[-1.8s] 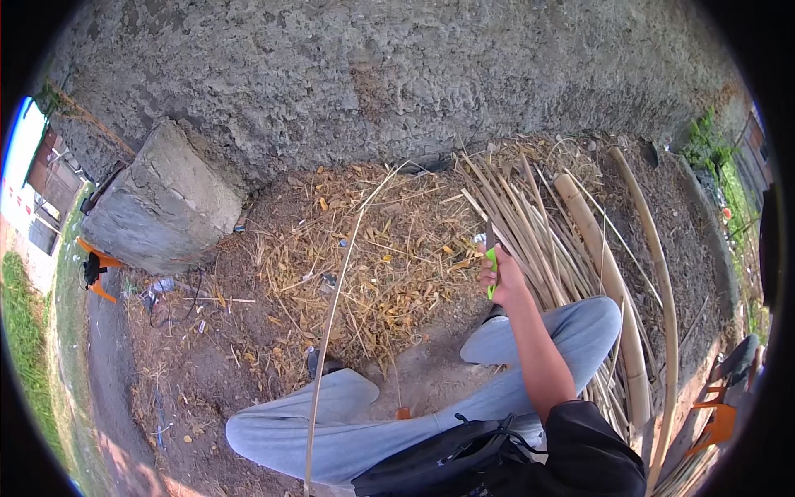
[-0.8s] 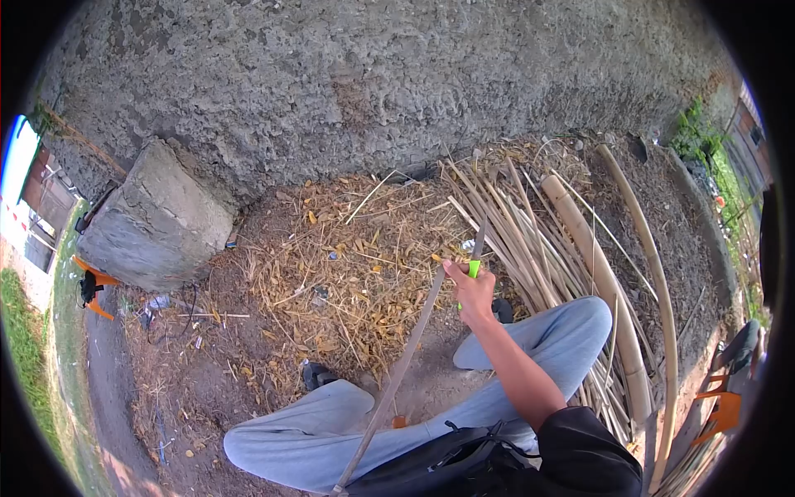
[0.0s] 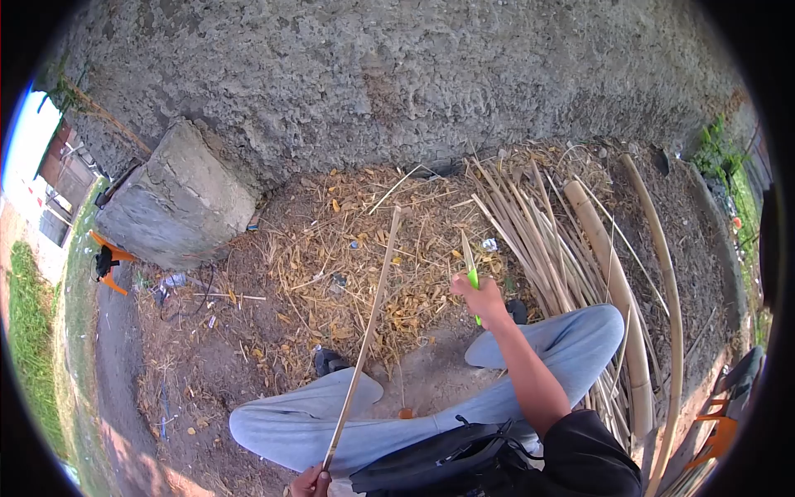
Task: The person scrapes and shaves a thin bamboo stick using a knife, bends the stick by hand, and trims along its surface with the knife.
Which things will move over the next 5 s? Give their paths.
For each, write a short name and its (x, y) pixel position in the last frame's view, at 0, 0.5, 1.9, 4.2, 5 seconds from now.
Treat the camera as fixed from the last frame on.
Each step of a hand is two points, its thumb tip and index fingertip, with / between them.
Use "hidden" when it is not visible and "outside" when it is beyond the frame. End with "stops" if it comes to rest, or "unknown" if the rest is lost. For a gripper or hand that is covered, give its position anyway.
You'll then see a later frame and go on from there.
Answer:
thin bamboo strip: (369, 337) (370, 312) (387, 280) (402, 350) (393, 266)
green-handled knife: (472, 273) (458, 283) (384, 361) (498, 256) (397, 351)
left hand: (330, 471)/(327, 464) (332, 454)/(330, 441) (367, 408)/(369, 394) (324, 473)/(326, 467) (365, 404)/(370, 394)
right hand: (452, 280)/(454, 289) (444, 293)/(445, 296) (392, 370)/(389, 352) (493, 266)/(484, 261) (402, 358)/(400, 340)

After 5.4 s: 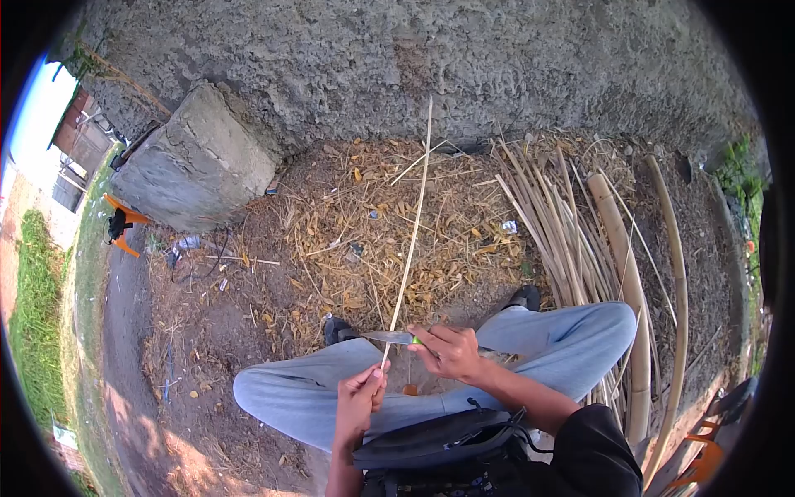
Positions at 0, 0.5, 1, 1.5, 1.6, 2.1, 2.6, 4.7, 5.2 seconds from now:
thin bamboo strip: (415, 234) (421, 237) (425, 245) (429, 259) (428, 266) (422, 270) (427, 295) (368, 307) (314, 295)
green-handled knife: (409, 338) (411, 332) (420, 322) (433, 303) (435, 299) (429, 309) (450, 279) (523, 243) (511, 217)
left hand: (379, 373)/(388, 364) (384, 371)/(393, 362) (384, 379)/(393, 372) (380, 396)/(389, 389) (378, 401)/(386, 394) (370, 415)/(377, 416) (359, 426)/(365, 420) (303, 451)/(308, 445) (301, 438)/(304, 432)
right hand: (412, 346)/(412, 328) (415, 340)/(415, 322) (422, 329)/(424, 312) (433, 312)/(437, 297) (435, 308)/(439, 293) (431, 316)/(432, 299) (450, 287)/(457, 274) (513, 236)/(504, 243) (516, 231)/(519, 211)

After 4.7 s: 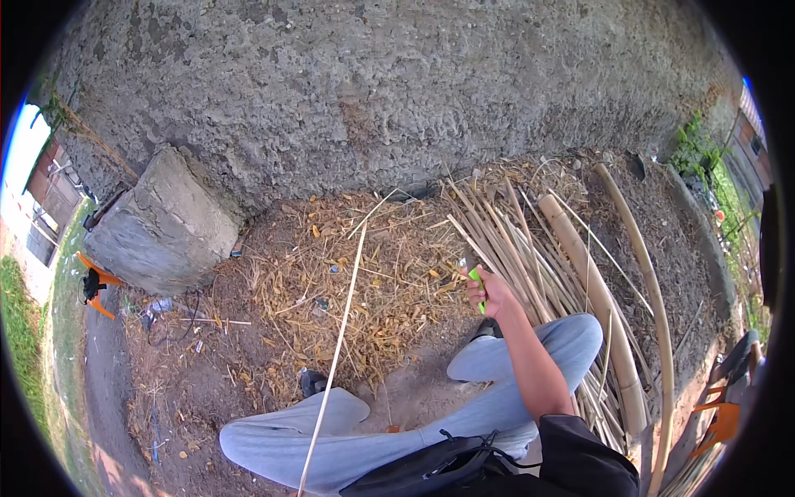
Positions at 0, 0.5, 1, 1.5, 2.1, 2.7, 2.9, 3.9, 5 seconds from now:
thin bamboo strip: (337, 357) (285, 350) (343, 320) (378, 330) (389, 336) (394, 334) (394, 333) (397, 346) (375, 359)
green-handled knife: (476, 277) (453, 257) (430, 297) (381, 380) (385, 383) (390, 371) (390, 370) (416, 316) (469, 286)
left hand: (295, 496)/(299, 490) (291, 484)/(293, 479) (321, 444)/(313, 433) (348, 426)/(343, 418) (365, 421)/(359, 406) (365, 427)/(361, 413) (365, 430)/(361, 417) (336, 471)/(335, 461) (317, 484)/(315, 480)
right hand: (464, 272)/(458, 281) (459, 270)/(459, 250) (432, 307)/(427, 306) (385, 388)/(382, 371) (388, 392)/(384, 374) (393, 379)/(392, 362) (393, 379)/(393, 361) (421, 323)/(424, 312) (476, 276)/(454, 282)

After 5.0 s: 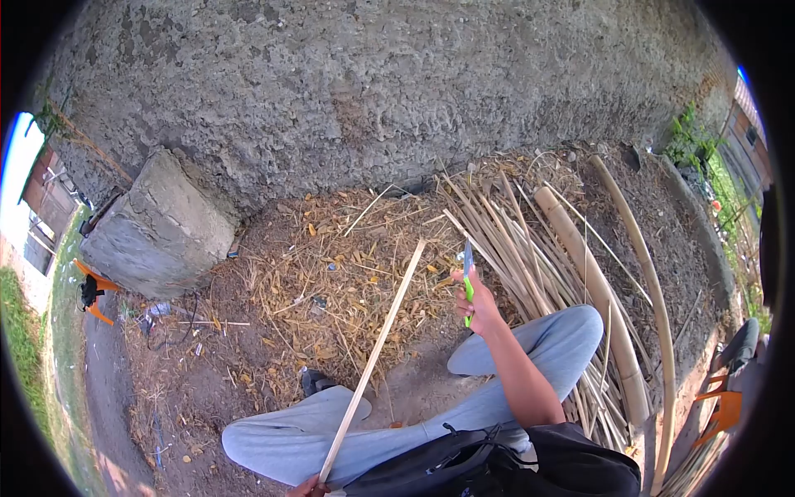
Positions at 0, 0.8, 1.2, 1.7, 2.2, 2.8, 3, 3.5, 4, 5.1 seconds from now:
thin bamboo strip: (375, 355) (375, 307) (376, 314) (372, 315) (371, 309) (383, 308) (381, 310) (392, 324) (387, 340) (391, 366)
green-handled knife: (467, 280) (377, 377) (376, 378) (377, 380) (373, 378) (381, 362) (378, 368) (395, 338) (395, 339) (422, 300)
left hand: (321, 483)/(320, 480) (351, 418)/(354, 408) (355, 415)/(359, 409) (360, 416)/(365, 412) (360, 419)/(361, 409) (359, 430)/(360, 419) (357, 435)/(359, 426) (352, 453)/(358, 451) (348, 469)/(348, 460) (338, 495)/(340, 491)
right hand: (474, 269)/(452, 276) (382, 388)/(378, 367) (382, 388)/(379, 370) (383, 388)/(381, 372) (380, 387)/(378, 371) (384, 370)/(384, 355) (382, 375)/(382, 360) (398, 344)/(400, 330) (397, 345)/(399, 331) (422, 306)/(425, 294)

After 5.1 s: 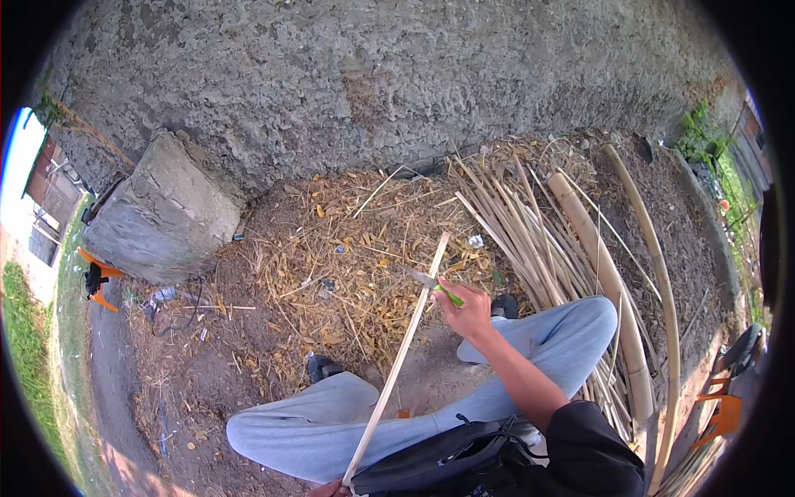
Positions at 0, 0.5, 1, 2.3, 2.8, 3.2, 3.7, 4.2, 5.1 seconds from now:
thin bamboo strip: (401, 354) (396, 364) hidden (359, 346) (355, 320) (381, 297) (395, 296) (383, 302) (388, 290)
green-handled knife: (436, 286) (434, 288) hidden (450, 298) (445, 304) (426, 311) (427, 315) (402, 339) (384, 381)

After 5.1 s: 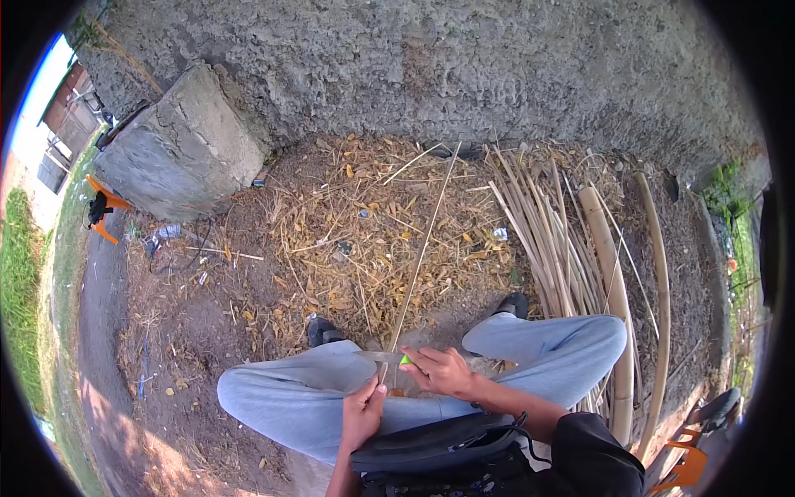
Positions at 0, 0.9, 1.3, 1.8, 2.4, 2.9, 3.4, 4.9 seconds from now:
thin bamboo strip: (420, 265) (420, 272) (425, 273) (439, 300) (425, 334) (409, 329) (386, 294) (612, 194)
green-handled knife: (400, 359) (415, 335) (424, 325) (465, 280) (488, 256) (529, 265) (476, 287) (585, 227)
left hand: (383, 388)/(380, 373) (382, 395)/(384, 383) (380, 402)/(383, 390) (365, 429)/(368, 421) (330, 456)/(337, 465) (322, 450)/(331, 456) (316, 437)/(324, 453) (397, 314)/(391, 296)
right hand: (403, 370)/(404, 350) (414, 348)/(419, 331) (426, 333)/(429, 317) (466, 286)/(469, 276) (492, 263)/(495, 258) (533, 260)/(515, 259) (463, 293)/(474, 297) (553, 214)/(541, 207)

